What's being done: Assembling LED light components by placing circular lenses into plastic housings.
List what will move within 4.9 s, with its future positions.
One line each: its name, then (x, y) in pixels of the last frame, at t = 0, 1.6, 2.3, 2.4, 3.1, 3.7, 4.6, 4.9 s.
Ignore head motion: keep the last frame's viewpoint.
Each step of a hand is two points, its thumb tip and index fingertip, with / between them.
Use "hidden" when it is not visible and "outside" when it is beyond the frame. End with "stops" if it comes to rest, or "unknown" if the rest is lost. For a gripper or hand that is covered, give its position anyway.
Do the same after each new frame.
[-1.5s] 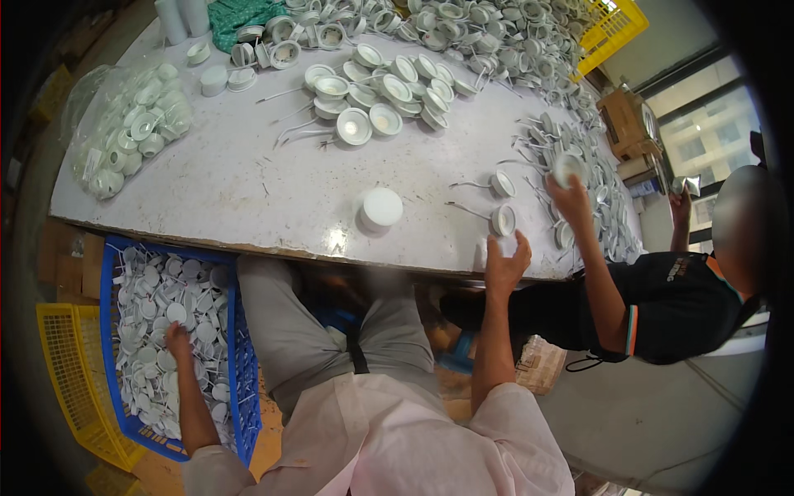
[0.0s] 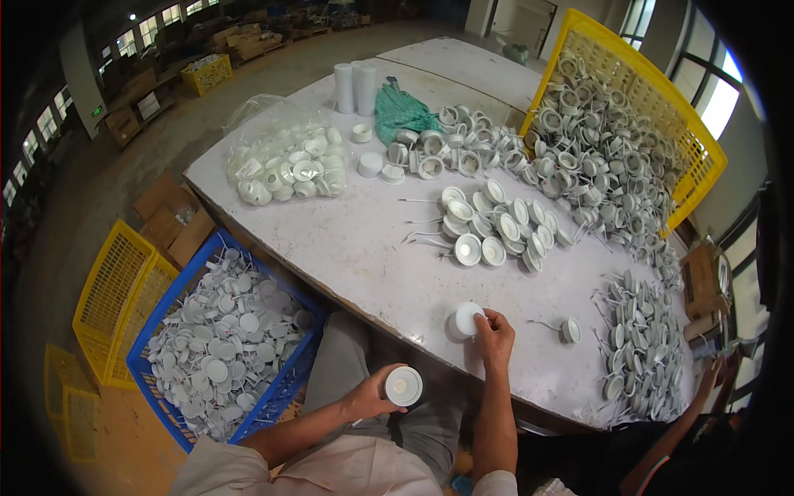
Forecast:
white wired LED housing: (403, 386) (403, 392) (405, 372) (404, 371) (407, 377) (403, 382) (301, 335) (240, 320)
round frosted white lens: (469, 317) (474, 320) (455, 362) (453, 364) (416, 380) (405, 381) (303, 334) (241, 321)
left hand: (400, 407)/(408, 368) (400, 412)/(409, 375) (413, 395)/(411, 355) (412, 394)/(411, 354) (411, 400)/(410, 355) (410, 385)/(410, 361) (291, 329)/(303, 328) (235, 314)/(238, 313)
right hand: (476, 318)/(481, 314) (486, 321)/(488, 315) (465, 366)/(462, 372) (461, 368)/(459, 374) (427, 383)/(429, 383) (417, 383)/(426, 385) (424, 382)/(425, 378) (436, 386)/(437, 385)

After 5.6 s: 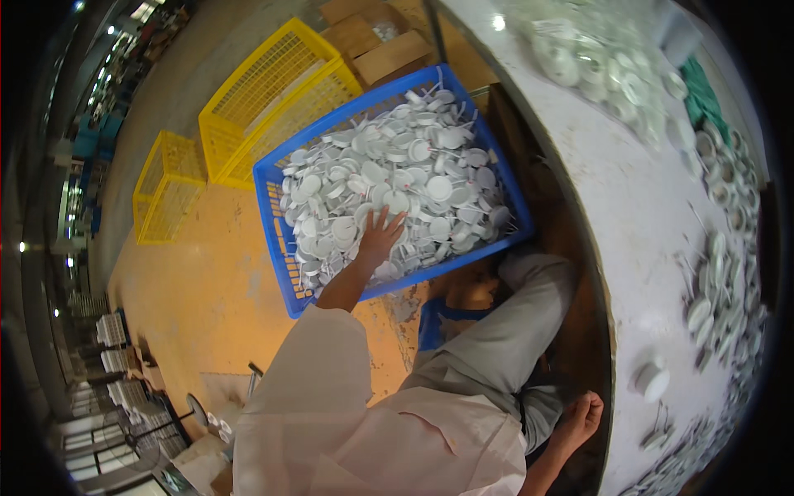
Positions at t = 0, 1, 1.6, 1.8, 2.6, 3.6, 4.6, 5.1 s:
white wired LED housing: hidden (464, 210) hidden hidden hidden hidden (609, 440) (547, 355)
left hand: (387, 244)/(400, 227) (316, 211)/(328, 197) (385, 237)/(378, 204) (420, 232)/(408, 188) (427, 141)/(429, 113) (478, 289)/(487, 275) (579, 455)/(613, 442) (565, 414)/(591, 387)
right hand: (587, 396)/(584, 397) (570, 339)/(570, 342) (563, 348)/(565, 349) (571, 367)/(571, 369) (567, 362)/(567, 365) (640, 443)/(648, 452) (610, 462)/(631, 478) (612, 423)/(627, 417)

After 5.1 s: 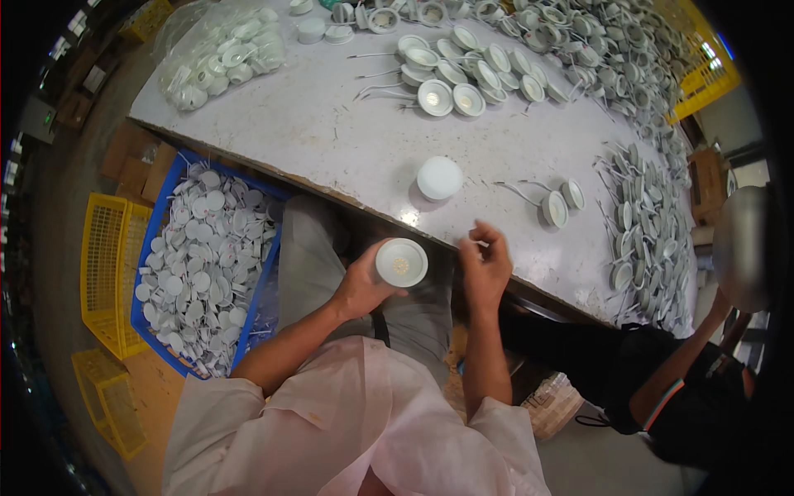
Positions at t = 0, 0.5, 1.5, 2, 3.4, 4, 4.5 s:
white wired LED housing: (401, 263) (384, 243) (386, 253) (386, 252) (389, 254) (383, 255) (317, 234)
round frosted white lens: (440, 176) (442, 175) (445, 177) (442, 210) (386, 252) (379, 253) (311, 232)
left hand: (400, 283)/(396, 243) (381, 264)/(366, 221) (385, 274)/(371, 230) (385, 273)/(371, 229) (384, 262)/(379, 232) (382, 257)/(376, 236) (308, 222)/(317, 222)
right hand: (456, 246)/(476, 227) (445, 183)/(457, 204) (457, 187)/(455, 205) (452, 218)/(447, 226) (398, 249)/(411, 253) (394, 253)/(409, 264) (380, 253)/(386, 252)

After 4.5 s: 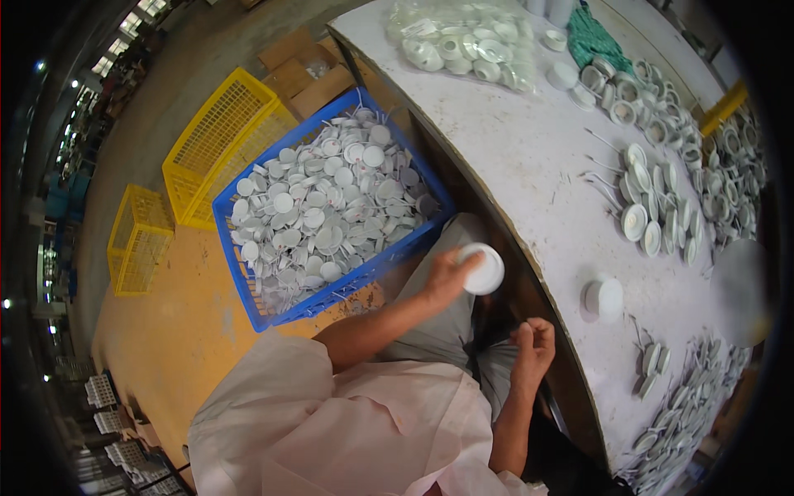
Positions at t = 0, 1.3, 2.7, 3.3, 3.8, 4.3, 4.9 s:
white wired LED housing: (646, 386) (647, 388) (547, 330) (546, 327) (547, 330) (551, 331) (551, 337)
round frosted white lens: (609, 300) (609, 300) (609, 301) (607, 334) (579, 342) (577, 351) (548, 334)
left hand: (480, 255)/(482, 257) (403, 234)/(405, 230) (519, 356)/(538, 310) (521, 349)/(536, 310) (526, 350)/(540, 309) (529, 353)/(546, 311) (541, 339)/(545, 320)
right hand: (523, 324)/(527, 325) (642, 383)/(653, 396) (607, 318)/(610, 319) (608, 335)/(599, 337) (578, 351)/(574, 342) (566, 361)/(580, 352) (528, 358)/(546, 342)

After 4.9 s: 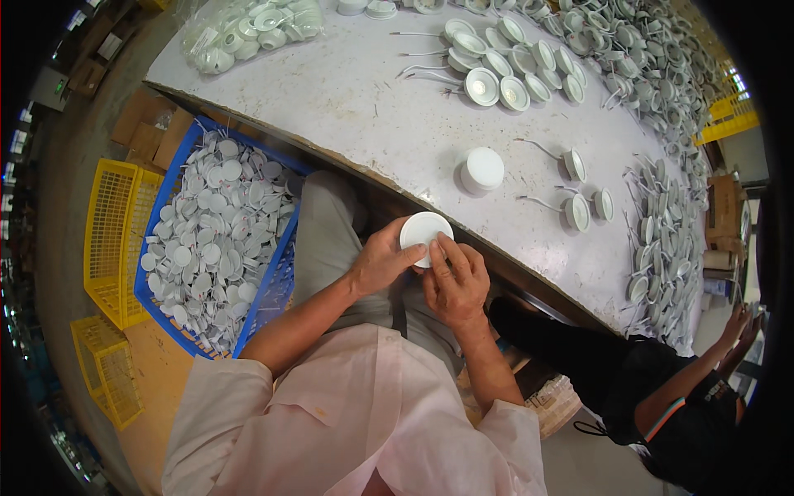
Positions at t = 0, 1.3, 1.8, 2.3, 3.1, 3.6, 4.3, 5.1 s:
white wired LED housing: (426, 238) (201, 216) hidden hidden hidden hidden hidden hidden
white wired LED housing: (577, 212) (577, 212) (577, 212) (568, 222) (450, 243) (424, 248) (428, 240) (425, 239)
round frosted white lens: (426, 237) (209, 216) hidden hidden hidden hidden hidden hidden
round frosted white lens: (485, 167) (485, 167) (485, 167) (485, 167) (485, 167) (485, 165) (495, 216) (425, 238)
left hand: (428, 246)/(428, 225) (197, 217)/(203, 215) (257, 229)/(265, 233) (339, 231)/(348, 231) (450, 269)/(453, 232) (422, 275)/(419, 230) (427, 269)/(428, 225) (429, 246)/(424, 223)
right hand: (433, 270)/(435, 245) (400, 268)/(395, 258) (447, 249)/(446, 237) (531, 231)/(535, 215) (448, 304)/(446, 293) (495, 168)/(502, 175) (505, 216)/(502, 218) (436, 242)/(449, 244)

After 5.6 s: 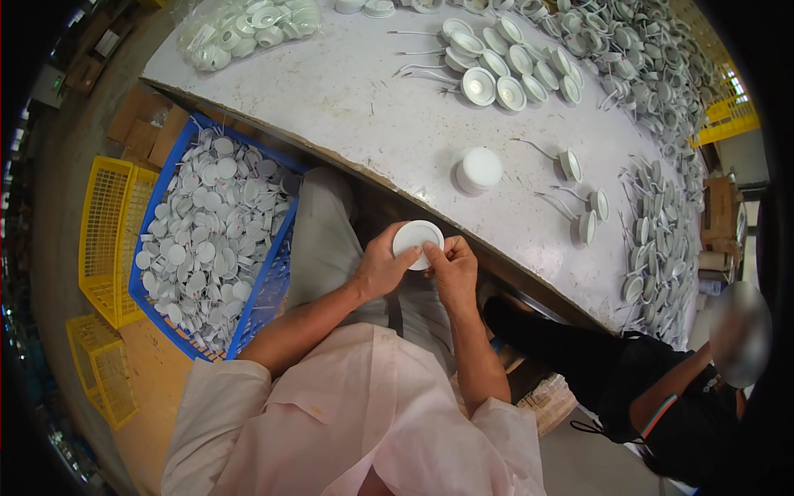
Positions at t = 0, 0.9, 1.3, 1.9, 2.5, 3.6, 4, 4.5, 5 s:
white wired LED housing: (418, 244) (236, 195) hidden hidden hidden hidden hidden hidden hidden
white wired LED housing: (587, 227) (587, 227) (587, 227) (551, 233) (456, 253) (393, 223) (396, 227) (426, 224) (432, 229)
round frosted white lens: (418, 243) (240, 195) hidden hidden hidden hidden hidden hidden hidden
round frosted white lens: (481, 167) (481, 167) (481, 167) (481, 167) (481, 167) (482, 167) (495, 175) (485, 231) (432, 228)
left hand: (417, 250)/(413, 229) (217, 203)/(220, 204) (218, 222)/(220, 219) (355, 236)/(363, 234) (452, 278)/(455, 243) (404, 253)/(397, 211) (407, 258)/(400, 214) (428, 257)/(425, 208) (436, 244)/(431, 207)
right hand: (426, 245)/(440, 253) (417, 246)/(419, 249) (458, 235)/(460, 234) (507, 263)/(506, 243) (415, 314)/(410, 298) (498, 174)/(500, 191) (506, 180)/(504, 194) (495, 234)/(497, 226) (444, 263)/(439, 240)

